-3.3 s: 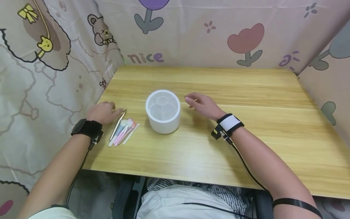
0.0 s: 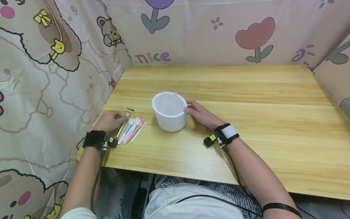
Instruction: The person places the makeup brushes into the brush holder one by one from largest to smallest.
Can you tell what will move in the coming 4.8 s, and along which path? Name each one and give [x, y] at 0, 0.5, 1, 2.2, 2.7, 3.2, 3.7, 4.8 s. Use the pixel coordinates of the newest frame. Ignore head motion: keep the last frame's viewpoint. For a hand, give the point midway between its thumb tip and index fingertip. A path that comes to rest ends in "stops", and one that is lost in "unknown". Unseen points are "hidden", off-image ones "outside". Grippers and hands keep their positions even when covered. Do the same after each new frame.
gold flat makeup brush: [124, 122] [124, 122] [124, 123] [124, 123] [124, 123] [123, 122] [120, 118] [130, 103]
left hand: [125, 121] [125, 121] [126, 121] [125, 122] [126, 122] [124, 121] [122, 116] [131, 101]

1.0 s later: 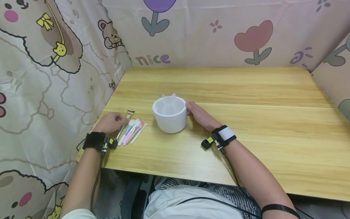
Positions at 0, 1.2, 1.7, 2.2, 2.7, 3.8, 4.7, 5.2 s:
gold flat makeup brush: [124, 124] [124, 124] [124, 125] [123, 124] [120, 120] [131, 104] [143, 96] [148, 92]
left hand: [126, 123] [126, 123] [126, 123] [124, 123] [122, 117] [131, 102] [143, 96] [148, 93]

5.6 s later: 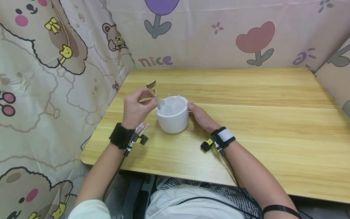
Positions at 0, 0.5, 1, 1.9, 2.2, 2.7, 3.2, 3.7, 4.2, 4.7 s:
gold flat makeup brush: [156, 96] [158, 101] [159, 103] [160, 103] [160, 103] [162, 105] [159, 107] stops
left hand: [157, 96] [159, 101] [159, 104] [162, 104] [162, 104] [162, 104] [155, 100] [143, 98] [136, 103] [131, 116]

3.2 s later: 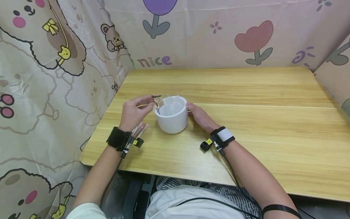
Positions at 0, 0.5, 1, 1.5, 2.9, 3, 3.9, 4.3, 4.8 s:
blue brush with cream bristles: hidden [129, 131] [129, 131] [129, 131] [127, 131] [127, 130] [130, 120] [133, 113] [137, 108]
left hand: [154, 100] [142, 98] [135, 104] [131, 117] [129, 129] [127, 130] [132, 116] [134, 111] [136, 105]

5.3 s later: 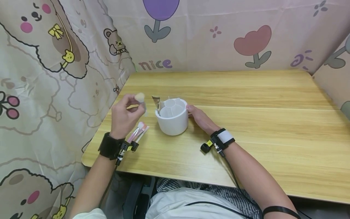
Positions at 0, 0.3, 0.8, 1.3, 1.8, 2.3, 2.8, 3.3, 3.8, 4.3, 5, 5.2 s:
blue brush with cream bristles: [143, 105] [144, 104] [148, 105] [150, 106] [158, 108] [161, 110] [164, 112] [165, 112] [165, 113] [168, 115] stops
left hand: [141, 102] [142, 102] [145, 103] [148, 103] [156, 106] [160, 109] [164, 113] [165, 114] [165, 114] [161, 112] [153, 111] [151, 112]

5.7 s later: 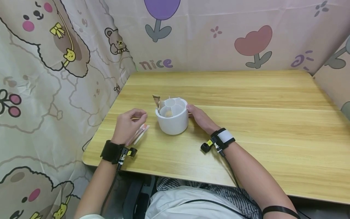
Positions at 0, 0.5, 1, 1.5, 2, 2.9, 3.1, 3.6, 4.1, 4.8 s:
left hand: [147, 115] [145, 121] [141, 124] [139, 127] [138, 128] [139, 129] [139, 129] [138, 130] [138, 132] [140, 132]

